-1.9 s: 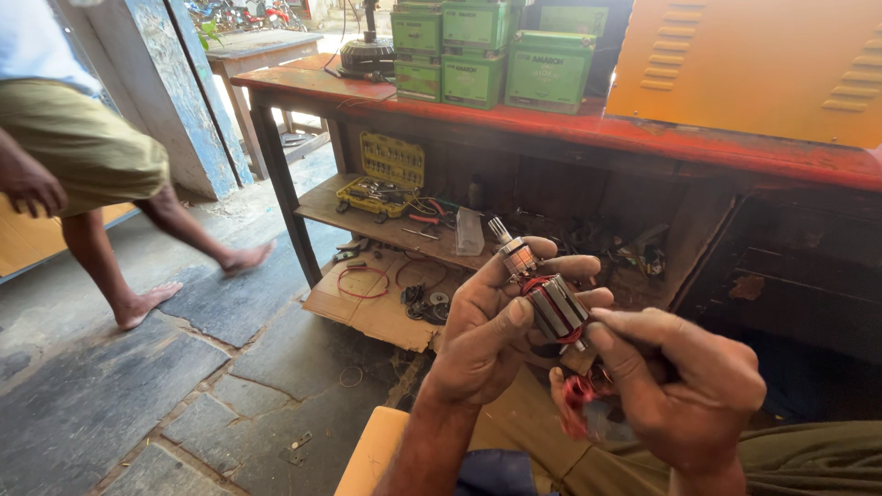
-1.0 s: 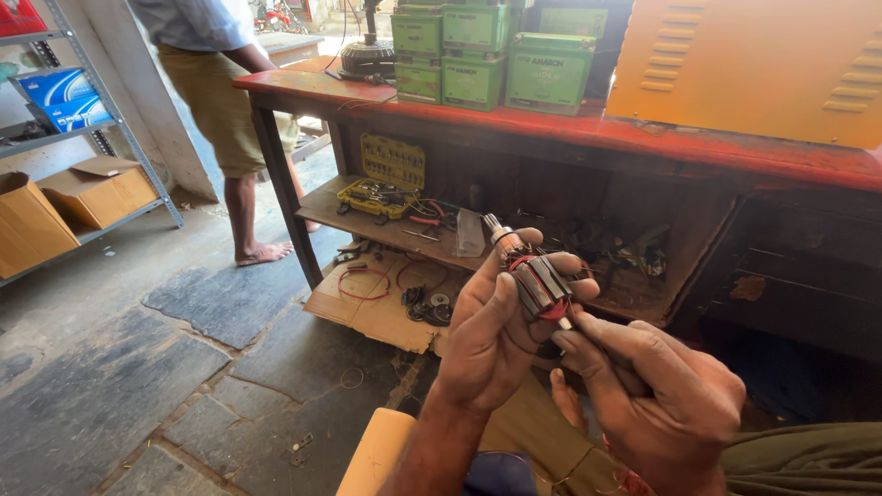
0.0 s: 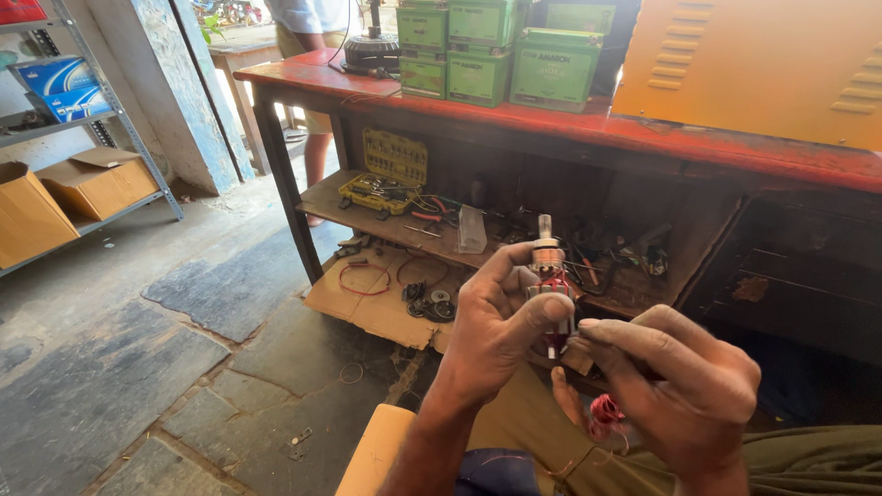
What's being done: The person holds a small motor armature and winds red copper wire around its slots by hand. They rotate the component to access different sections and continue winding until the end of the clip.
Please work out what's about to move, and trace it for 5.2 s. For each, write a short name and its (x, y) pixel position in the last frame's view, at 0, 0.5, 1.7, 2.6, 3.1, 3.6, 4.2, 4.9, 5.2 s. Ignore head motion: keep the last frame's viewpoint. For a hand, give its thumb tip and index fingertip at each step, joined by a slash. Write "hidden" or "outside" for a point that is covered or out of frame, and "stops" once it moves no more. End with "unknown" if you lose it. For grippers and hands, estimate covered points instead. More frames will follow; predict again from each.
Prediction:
small motor armature: (551, 289) (572, 302) (475, 261) (300, 244) (180, 272) (284, 237) (533, 318) (589, 335) (578, 343)
red copper wire: (605, 417) (646, 457) (510, 343) (766, 288) hidden hidden hidden hidden hidden
left hand: (566, 298)/(554, 250) (587, 325)/(586, 266) (463, 262)/(481, 219) (271, 250)/(284, 213) (155, 282)/(160, 245) (259, 242)/(263, 206) (556, 349)/(554, 271) (596, 366)/(606, 296) (586, 376)/(605, 323)
right hand: (590, 334)/(596, 313) (605, 315)/(609, 299) (516, 389)/(494, 321) (830, 243)/(818, 255) unknown

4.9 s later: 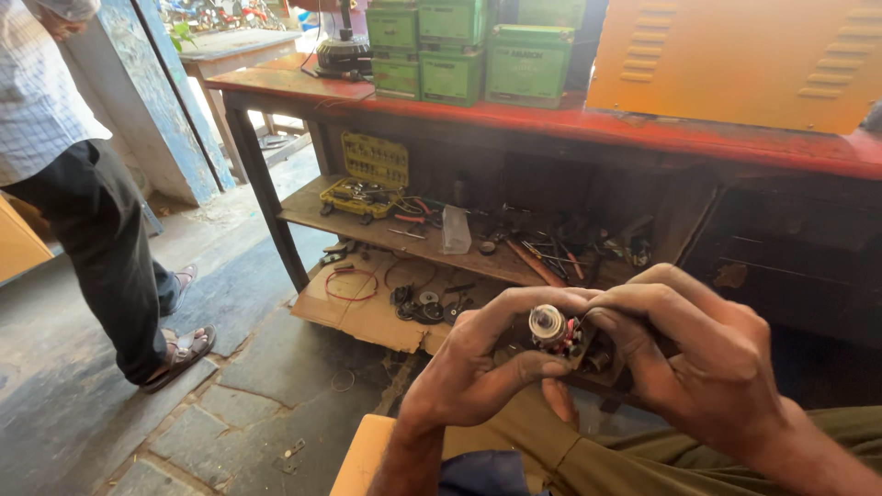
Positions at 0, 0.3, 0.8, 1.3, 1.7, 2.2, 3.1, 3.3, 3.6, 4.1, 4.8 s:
small motor armature: (558, 335) (547, 343) (546, 364) (548, 352) (520, 321) (510, 294) (521, 292) (531, 296) (533, 301) (527, 296) (588, 335)
red copper wire: hidden hidden hidden hidden hidden hidden hidden hidden hidden (589, 306) (668, 272)
left hand: (566, 365)/(573, 295) (556, 375)/(571, 322) (553, 390)/(573, 349) (556, 389)/(575, 332) (512, 338)/(529, 271) (477, 286)/(520, 244) (505, 292)/(522, 248) (522, 301)/(530, 252) (527, 311)/(534, 251) (512, 298)/(528, 240) (592, 363)/(591, 290)
right hand: (600, 313)/(604, 298) (588, 324)/(596, 309) (591, 333)/(597, 318) (591, 327)/(599, 311) (573, 329)/(564, 307) (566, 354)/(565, 330) (565, 374)/(561, 348) (569, 378)/(564, 349) (560, 384)/(563, 356) (620, 324)/(619, 307) (707, 260)/(708, 242)

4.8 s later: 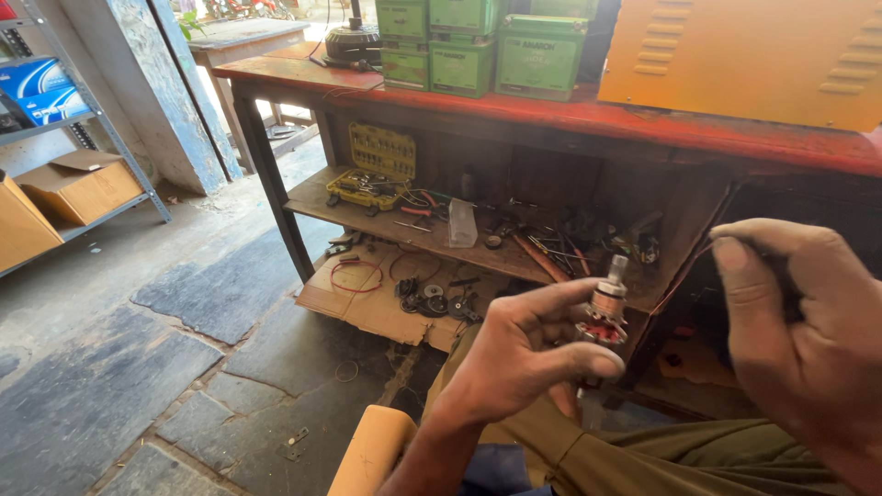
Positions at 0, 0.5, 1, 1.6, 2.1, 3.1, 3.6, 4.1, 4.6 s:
small motor armature: (602, 329) (614, 331) (590, 319) (585, 318) (580, 316) (540, 274) (547, 282) (564, 287) (567, 288)
red copper wire: (689, 265) (684, 269) (649, 284) (612, 301) (595, 311) (565, 329) (561, 336) hidden hidden
left hand: (607, 358)/(605, 283) (621, 352)/(624, 286) (584, 324)/(595, 268) (575, 327)/(599, 272) (560, 328)/(588, 276) (511, 261)/(544, 233) (527, 270)/(550, 237) (558, 286)/(570, 245) (561, 285)/(572, 246)
right hand: (732, 253)/(733, 234) (713, 242)/(719, 231) (627, 326)/(623, 279) (654, 313)/(659, 295) (615, 315)/(628, 313) (581, 347)/(575, 317) (587, 359)/(579, 331) (622, 329)/(599, 315) (619, 323)/(606, 311)

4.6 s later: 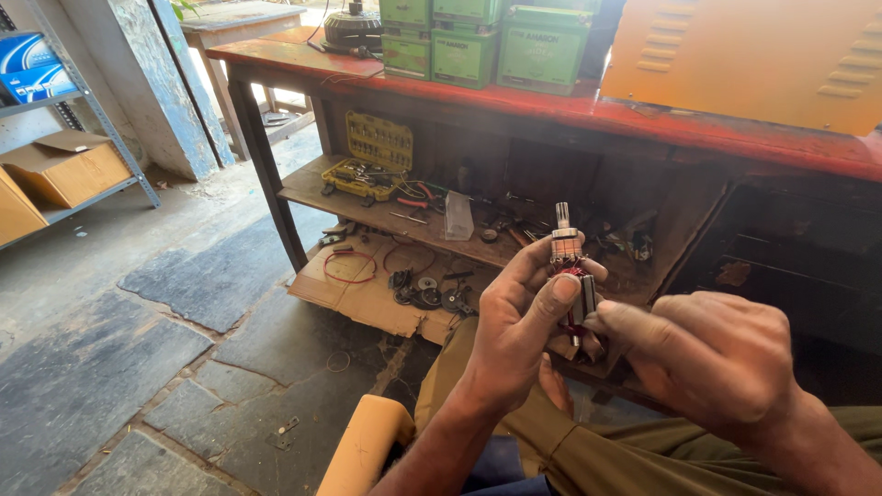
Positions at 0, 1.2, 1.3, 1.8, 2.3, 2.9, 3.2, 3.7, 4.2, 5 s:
small motor armature: (572, 282) (552, 280) (554, 281) (534, 278) (564, 291) (589, 301) (593, 312) (588, 302) (595, 301) (583, 309)
red copper wire: hidden (568, 349) (569, 350) (564, 343) hidden hidden hidden (595, 301) (600, 300) (606, 306)
left hand: (567, 279)/(578, 241) (525, 265)/(564, 230) (524, 267)/(564, 230) (497, 248)/(552, 233) (548, 270)/(568, 244) (586, 302)/(589, 262) (587, 297)/(597, 271) (577, 301)/(592, 265) (598, 319)/(603, 256) (572, 311)/(593, 257)
right hand: (623, 319)/(611, 307) (576, 395)/(576, 366) (572, 392)/(577, 367) (570, 390)/(580, 371) (583, 408)/(576, 369) (617, 340)/(612, 318) (612, 362)/(609, 329) (606, 317)/(611, 295) (624, 297)/(632, 284) (629, 301)/(635, 278)

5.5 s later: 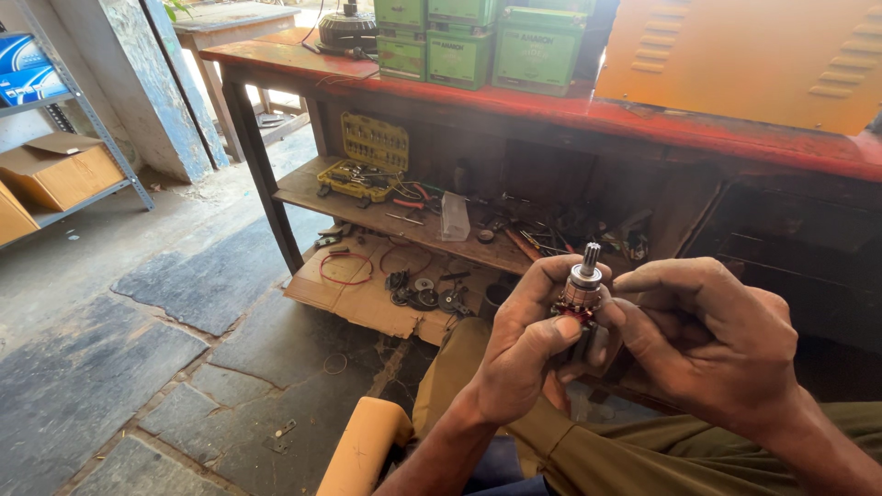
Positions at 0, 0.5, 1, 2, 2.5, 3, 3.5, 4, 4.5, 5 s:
small motor armature: (577, 314) (575, 320) (572, 322) (554, 310) (553, 302) (550, 309) (546, 309) (555, 298) (556, 295) (526, 284)
red copper wire: (606, 295) hidden hidden (572, 298) (569, 290) hidden hidden hidden hidden hidden
left hand: (568, 319)/(597, 275) (548, 320)/(592, 273) (554, 328)/(591, 279) (528, 272)/(575, 272) (530, 273)/(567, 259) (517, 278)/(563, 268) (511, 277)/(562, 275) (525, 270)/(560, 253) (524, 269)/(558, 251) (488, 252)/(529, 240)
right hand: (616, 311)/(633, 278) (614, 311)/(634, 277) (615, 313)/(632, 278) (593, 318)/(587, 297) (596, 312)/(584, 291) (590, 321)/(585, 308) (598, 323)/(577, 317) (610, 313)/(582, 292) (604, 313)/(581, 289) (585, 323)/(567, 304)

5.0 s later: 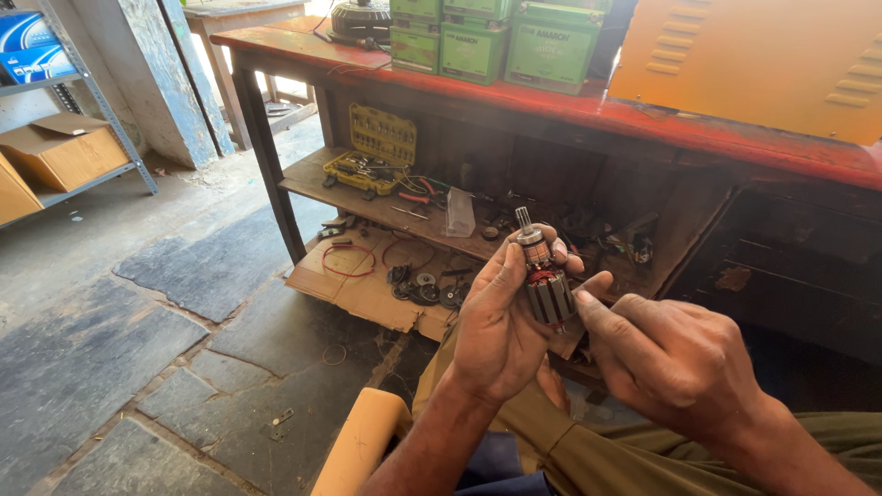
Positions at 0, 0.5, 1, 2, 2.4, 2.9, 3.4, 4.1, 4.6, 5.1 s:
small motor armature: (543, 278) (538, 276) (537, 280) (533, 284) (533, 279) (531, 280) (533, 280) (552, 296) stops
red copper wire: hidden (567, 316) (570, 315) (562, 326) (556, 330) (550, 335) (552, 338) (566, 344) stops
left hand: (505, 245)/(547, 235) (501, 243)/(541, 231) (497, 244)/(540, 238) (491, 246)/(543, 236) (499, 243)/(539, 231) (494, 237)/(537, 234) (500, 239)/(541, 234) (530, 262)/(555, 249) (531, 266)/(550, 253) (538, 266)/(549, 255)
right hand: (599, 320)/(583, 300) (589, 327)/(584, 310) (598, 331)/(594, 311) (577, 348)/(574, 328) (576, 359)/(568, 337) (577, 360)/(565, 339) (575, 371)/(566, 342) (580, 355)/(581, 338) stops

